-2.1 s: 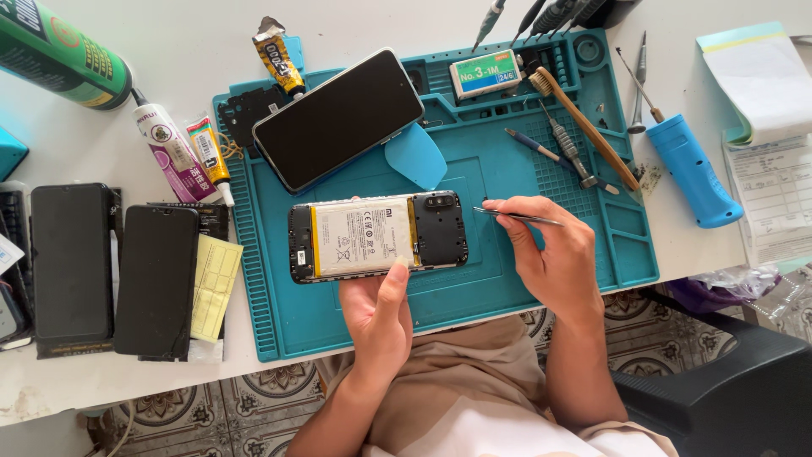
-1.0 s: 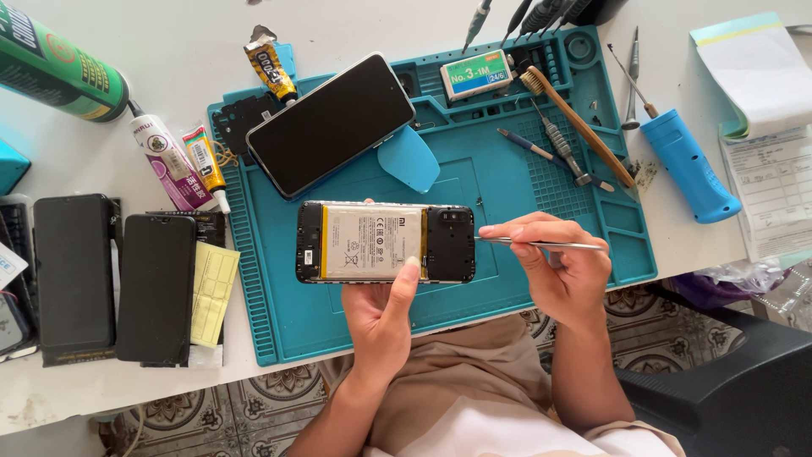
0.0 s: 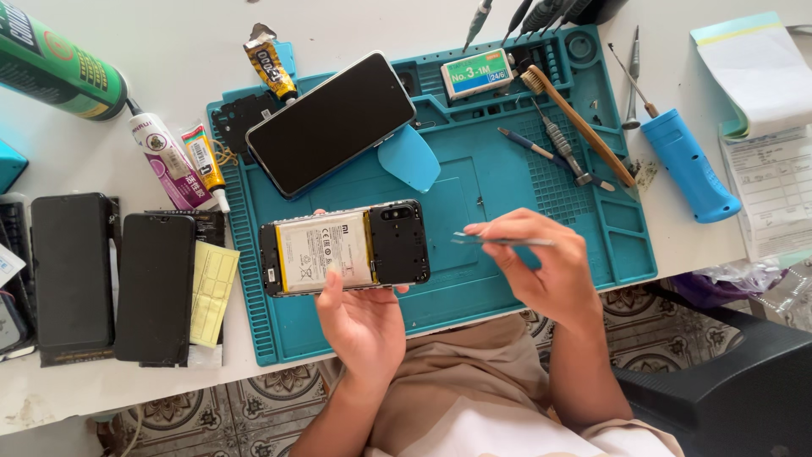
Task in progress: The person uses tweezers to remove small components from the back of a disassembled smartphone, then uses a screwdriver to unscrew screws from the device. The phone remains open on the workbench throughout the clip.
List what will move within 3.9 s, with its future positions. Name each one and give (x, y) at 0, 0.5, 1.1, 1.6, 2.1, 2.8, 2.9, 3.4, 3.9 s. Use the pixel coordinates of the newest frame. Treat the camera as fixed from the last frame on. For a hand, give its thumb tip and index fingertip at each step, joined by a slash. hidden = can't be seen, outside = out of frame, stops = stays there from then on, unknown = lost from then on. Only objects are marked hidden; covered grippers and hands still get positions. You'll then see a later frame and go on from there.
opened smartphone with exposed battery: (345, 249) (357, 247) (361, 246) (402, 250) stops
curved metal tweezers: (505, 241) (489, 242) (491, 226) (586, 228) (537, 248) (528, 246) stops
left hand: (329, 270)/(332, 221) (347, 271)/(339, 223) (350, 269)/(341, 220) (403, 268)/(395, 228) (412, 269)/(421, 253) (410, 273)/(417, 250) (409, 274)/(413, 245) stops
right hand: (485, 242)/(486, 234) (467, 239)/(475, 228) (463, 229)/(468, 210) (568, 219)/(585, 199) (516, 246)/(525, 232) (508, 245)/(516, 229) (509, 247)/(519, 229) (517, 257)/(539, 243) (503, 249)/(515, 235)

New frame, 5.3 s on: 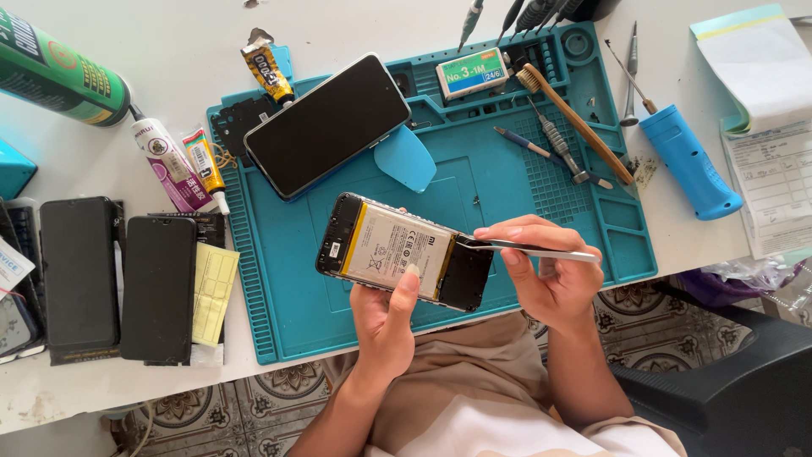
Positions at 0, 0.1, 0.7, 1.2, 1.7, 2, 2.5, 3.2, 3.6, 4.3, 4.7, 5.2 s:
opened smartphone with exposed battery: (405, 251) (405, 252) (403, 253) (403, 253) (404, 253) (400, 253) (362, 238) (367, 239) (383, 242) (389, 249) stops
curved metal tweezers: (528, 250) (528, 250) (527, 252) (530, 253) (526, 252) (542, 248) (530, 207) (527, 207) (564, 236) (530, 260) stops
left hand: (410, 276)/(414, 247) (409, 279)/(411, 247) (409, 275)/(411, 242) (407, 278)/(412, 249) (408, 277)/(413, 248) (404, 278)/(401, 239) (364, 269)/(370, 238) (371, 271)/(373, 241) (390, 278)/(378, 237) (389, 275)/(388, 238) (389, 278)/(383, 237) (390, 276)/(390, 245)
right hand: (504, 246)/(513, 234) (502, 247)/(513, 234) (501, 250)/(513, 234) (504, 248)/(517, 234) (498, 248)/(510, 232) (519, 246)/(533, 228) (510, 199)/(520, 193) (510, 200)/(517, 196) (546, 231)/(553, 217) (505, 258)/(512, 250) (516, 261)/(522, 250) (506, 260)/(514, 250)

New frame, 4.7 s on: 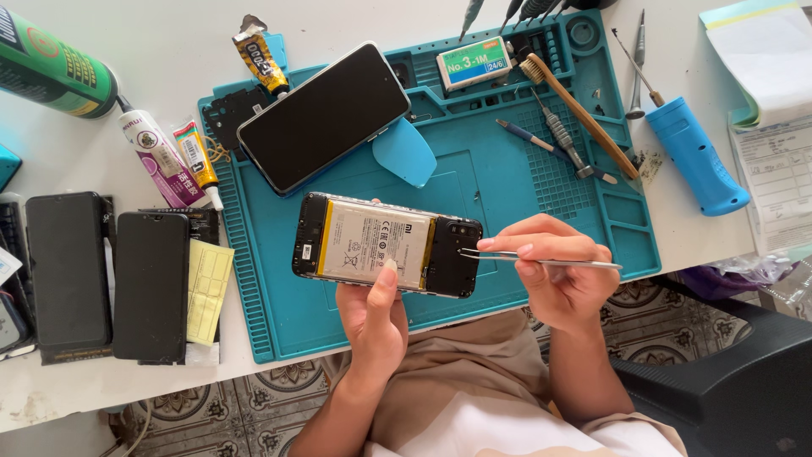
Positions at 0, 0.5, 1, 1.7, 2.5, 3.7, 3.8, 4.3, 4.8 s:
opened smartphone with exposed battery: (387, 245) (388, 244) (388, 245) (388, 245) (387, 245) (387, 246) (387, 246) (387, 246) (350, 235)
curved metal tweezers: (540, 260) (535, 261) (536, 260) (533, 262) (537, 262) (535, 262) (534, 262) (532, 262) (529, 206)
left hand: (388, 273)/(382, 231) (390, 272)/(389, 240) (388, 272)/(391, 242) (390, 273)/(385, 231) (389, 274)/(387, 236) (389, 274)/(388, 242) (389, 274)/(387, 240) (390, 271)/(385, 232) (358, 268)/(356, 234)
right hand: (518, 257)/(525, 245) (508, 256)/(516, 245) (509, 256)/(518, 244) (505, 257)/(516, 245) (510, 257)/(519, 243) (507, 256)/(515, 242) (507, 257)/(516, 243) (506, 260)/(515, 242) (509, 198)/(518, 193)

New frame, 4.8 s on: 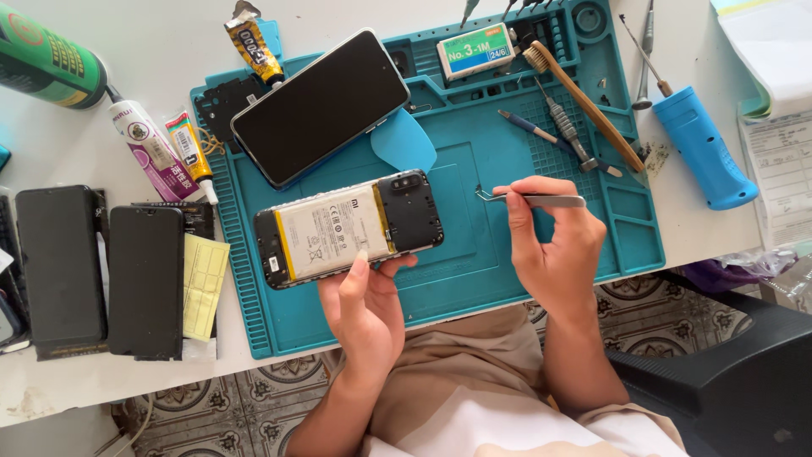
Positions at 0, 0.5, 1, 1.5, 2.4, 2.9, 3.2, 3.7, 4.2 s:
opened smartphone with exposed battery: (349, 228) (366, 230) (367, 231) (374, 235) (370, 236) (358, 230) (361, 232) stops
curved metal tweezers: (532, 199) (530, 199) (537, 258) (517, 267) (528, 259) (528, 199) stops
left hand: (357, 262)/(355, 227) (372, 262)/(369, 231) (380, 266)/(365, 224) (384, 270)/(364, 223) (381, 271)/(355, 220) (374, 264)/(361, 226) stops
right hand: (511, 191)/(520, 185) (509, 190)/(515, 185) (516, 226)/(525, 239) (497, 248)/(501, 246) (498, 242)/(514, 243) (508, 190)/(512, 182) stops

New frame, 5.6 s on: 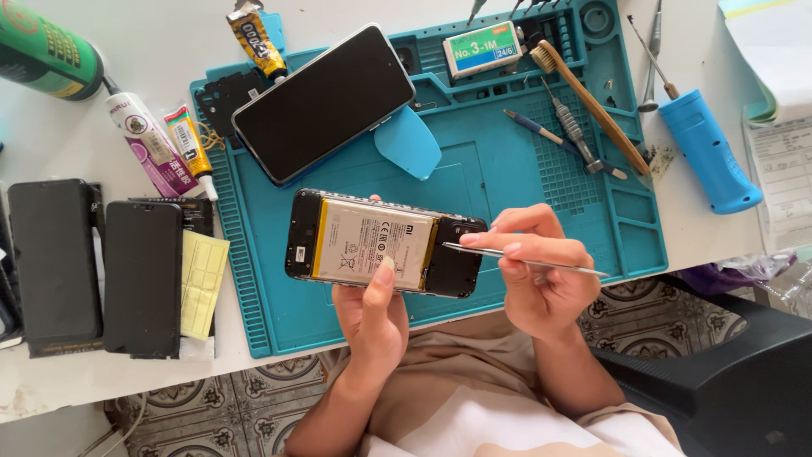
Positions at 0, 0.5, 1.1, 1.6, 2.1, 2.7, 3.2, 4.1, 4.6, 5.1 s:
opened smartphone with exposed battery: (386, 242) (387, 243) (385, 239) (361, 227) (365, 231) (384, 228) (420, 264) (450, 297) (449, 295) (430, 249)
curved metal tweezers: (525, 259) (517, 260) (545, 258) (535, 197) (534, 197) (542, 194) (598, 210) (527, 238) (517, 240) (551, 195)
left hand: (386, 270)/(375, 224) (387, 271)/(378, 225) (387, 265)/(372, 217) (379, 260)/(358, 214) (376, 264)/(349, 214) (394, 260)/(372, 210) (412, 265)/(417, 221) (444, 285)/(443, 229) (438, 283)/(439, 235) (419, 273)/(409, 234)
right hand: (503, 256)/(513, 245) (489, 257)/(499, 246) (519, 252)/(535, 242) (514, 192)/(519, 184) (513, 191)/(519, 186) (521, 186)/(523, 182) (572, 209)/(577, 198) (505, 240)/(510, 225) (491, 243)/(497, 224) (531, 191)/(535, 184)

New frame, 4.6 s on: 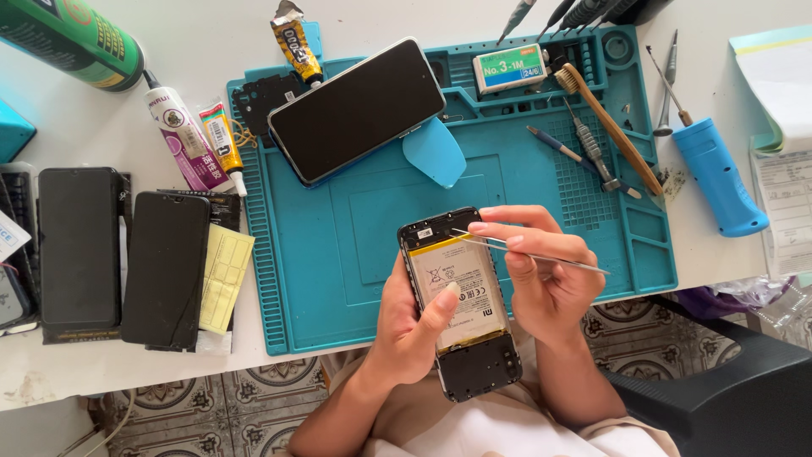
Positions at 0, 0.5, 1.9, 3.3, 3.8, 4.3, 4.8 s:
opened smartphone with exposed battery: (459, 303) (440, 258) (429, 237) (385, 229) (392, 230) (413, 232) (417, 231)
curved metal tweezers: (530, 253) (562, 211) (573, 245) (542, 208) (544, 209) (558, 256) (533, 261)
left hand: (449, 291)/(451, 245) (428, 281)/(419, 243) (429, 268)/(409, 228) (390, 271)/(366, 233) (395, 271)/(371, 231) (425, 275)/(396, 229) (426, 277)/(402, 232)
right hand: (505, 254)/(512, 235) (542, 207)/(546, 200) (559, 249)/(558, 231) (525, 203)/(524, 195) (524, 203)/(521, 195) (545, 252)/(545, 245) (514, 260)/(516, 248)

